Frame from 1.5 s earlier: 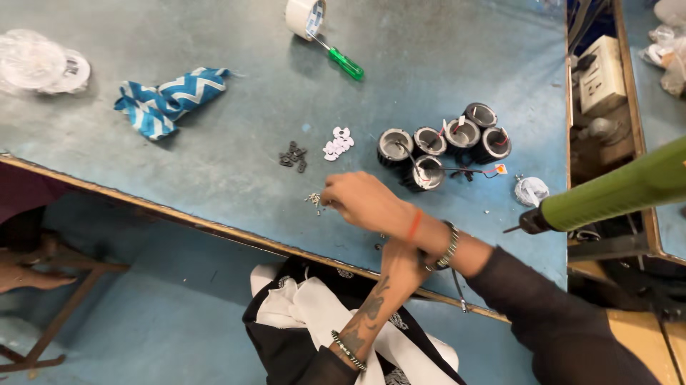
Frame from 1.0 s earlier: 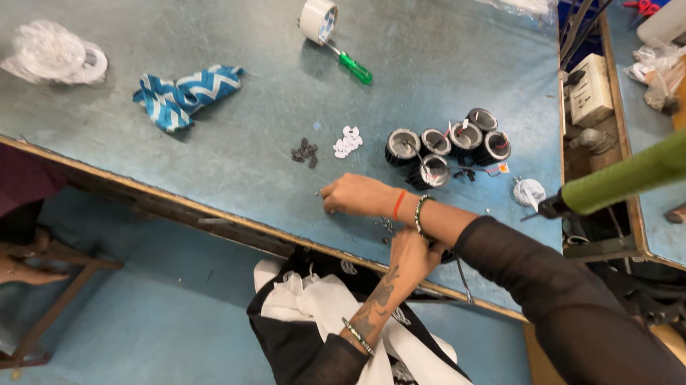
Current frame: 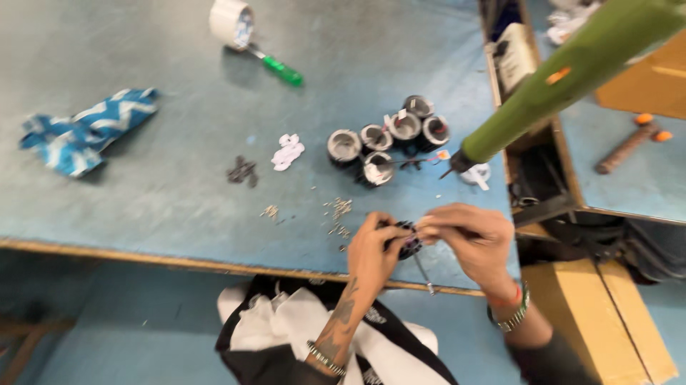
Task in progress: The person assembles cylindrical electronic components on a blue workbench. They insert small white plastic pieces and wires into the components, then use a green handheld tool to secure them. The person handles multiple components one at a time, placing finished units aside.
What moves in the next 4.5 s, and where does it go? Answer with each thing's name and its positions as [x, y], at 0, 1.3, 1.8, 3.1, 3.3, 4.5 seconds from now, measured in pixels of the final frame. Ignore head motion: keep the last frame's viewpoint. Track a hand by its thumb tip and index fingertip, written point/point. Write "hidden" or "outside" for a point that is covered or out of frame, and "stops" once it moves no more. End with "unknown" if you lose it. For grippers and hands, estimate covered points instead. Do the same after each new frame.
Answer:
green electric screwdriver: [563, 77] [563, 77] [567, 88] [598, 128] [585, 144] [512, 136]
right hand: [429, 223]/[424, 214] [455, 205]/[460, 194] [446, 195]/[444, 180] [608, 202]/[540, 155] [603, 208]/[530, 171] [526, 216]/[474, 182]

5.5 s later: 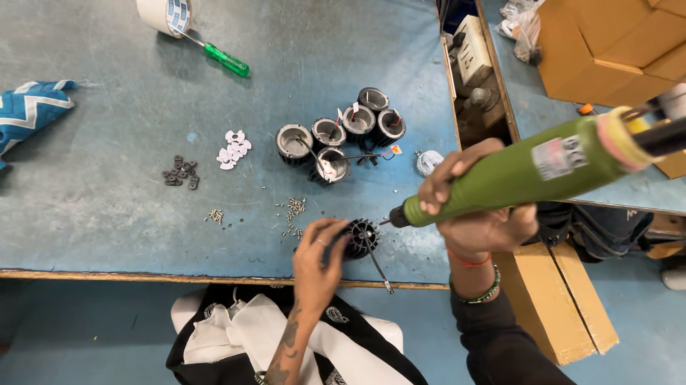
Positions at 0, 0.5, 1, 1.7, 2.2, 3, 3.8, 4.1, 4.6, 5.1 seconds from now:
green electric screwdriver: [520, 174] [502, 169] [499, 168] [495, 183] [480, 188] [487, 189] [448, 197] [441, 205] [425, 201] [550, 160]
left hand: [343, 237]/[344, 221] [295, 237]/[293, 229] [310, 225]/[306, 222] [339, 240]/[342, 235] [336, 239]/[329, 224] [359, 252]/[338, 225] [366, 255]/[347, 216] [366, 253]/[347, 216] [366, 255]/[347, 217] [338, 231]/[338, 211]
right hand: [531, 207]/[460, 176] [528, 210]/[457, 173] [529, 211]/[458, 173] [545, 231]/[451, 190] [530, 236]/[440, 190] [527, 222]/[454, 187] [482, 242]/[425, 195] [480, 254]/[422, 203] [464, 229]/[409, 195] [552, 193]/[527, 142]

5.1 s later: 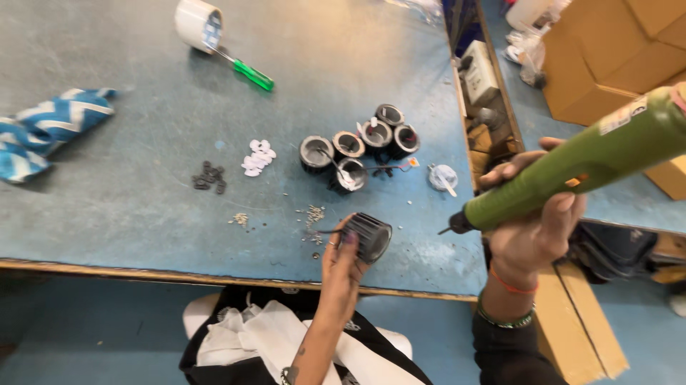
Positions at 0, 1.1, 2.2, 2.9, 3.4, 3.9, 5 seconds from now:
green electric screwdriver: [573, 166] [548, 111] stops
black finned cylindrical housing: [367, 237] [137, 219] [73, 201] stops
black finned cylindrical housing: [316, 154] [316, 154] [316, 154] [304, 202] [286, 255] [308, 282] [305, 288]
left hand: [358, 235]/[357, 216] [125, 207]/[129, 207] [318, 183]/[296, 132] [302, 227]/[289, 179] [296, 281]/[271, 225] [322, 303]/[271, 245] [332, 317]/[280, 251]
right hand: [571, 199]/[545, 153] [481, 162]/[522, 139] [454, 225]/[464, 225] [369, 227]/[370, 202] [322, 256]/[315, 238] [324, 263]/[318, 249] [338, 280]/[326, 263]

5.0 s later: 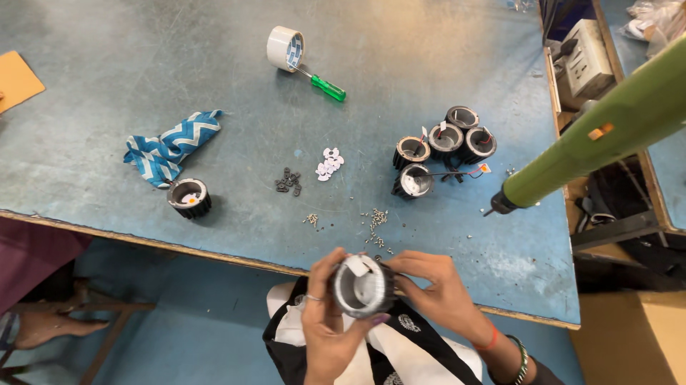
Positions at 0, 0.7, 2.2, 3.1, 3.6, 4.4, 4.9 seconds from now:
black finned cylindrical housing: [362, 286] [451, 274] [431, 261] stops
left hand: [387, 316]/[341, 250] [474, 297]/[437, 247] [448, 275]/[420, 249] [422, 263]/[420, 253] [418, 263]/[418, 255] stops
right hand: [396, 281]/[384, 265] [462, 260]/[455, 237] [435, 231]/[424, 216] [533, 203]/[531, 195] [524, 200]/[528, 192] [534, 200]/[530, 194] [542, 214]/[538, 207]

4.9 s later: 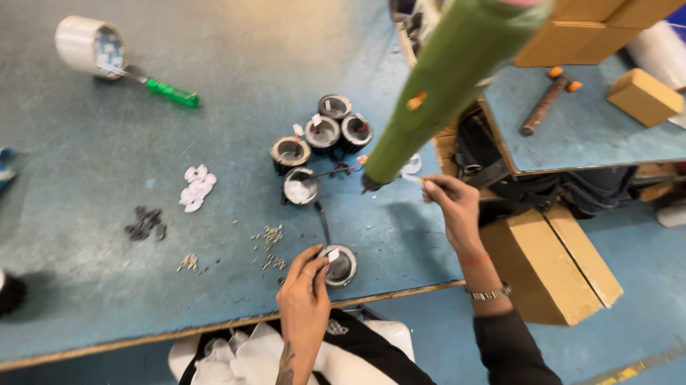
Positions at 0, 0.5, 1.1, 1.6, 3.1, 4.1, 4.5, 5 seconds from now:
thin white applicator stick: [415, 180] [359, 251] [350, 247] [346, 244] [349, 243] [349, 250] [345, 247] [343, 245]
right hand: [428, 186]/[424, 179] [380, 260]/[371, 247] [365, 237]/[358, 235] [360, 231]/[353, 231] [361, 227]/[355, 227] [364, 241]/[358, 239] [357, 237]/[351, 235] [352, 233]/[346, 231]

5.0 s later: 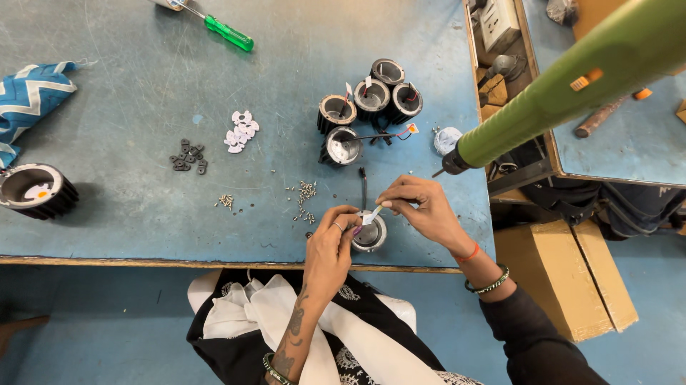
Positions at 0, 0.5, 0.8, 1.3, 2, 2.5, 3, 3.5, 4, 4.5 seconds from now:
thin white applicator stick: [375, 212] [377, 209] [390, 211] hidden hidden [453, 149] [453, 149] [453, 149] hidden hidden
left hand: [351, 228]/[357, 221] [351, 228]/[357, 221] [350, 227]/[355, 222] [357, 232]/[359, 221] [369, 253]/[362, 225] [362, 254]/[369, 231] [358, 255]/[368, 233] [357, 254]/[367, 233] [362, 255]/[369, 237] [366, 253]/[362, 242]
right hand: [383, 204]/[378, 201] [387, 199]/[380, 197] [403, 203]/[397, 199] [471, 147]/[468, 146] [457, 169]/[455, 154] [395, 233]/[391, 225] [384, 233]/[377, 231] [385, 241]/[379, 236] [388, 247]/[376, 237] [384, 247]/[378, 242]

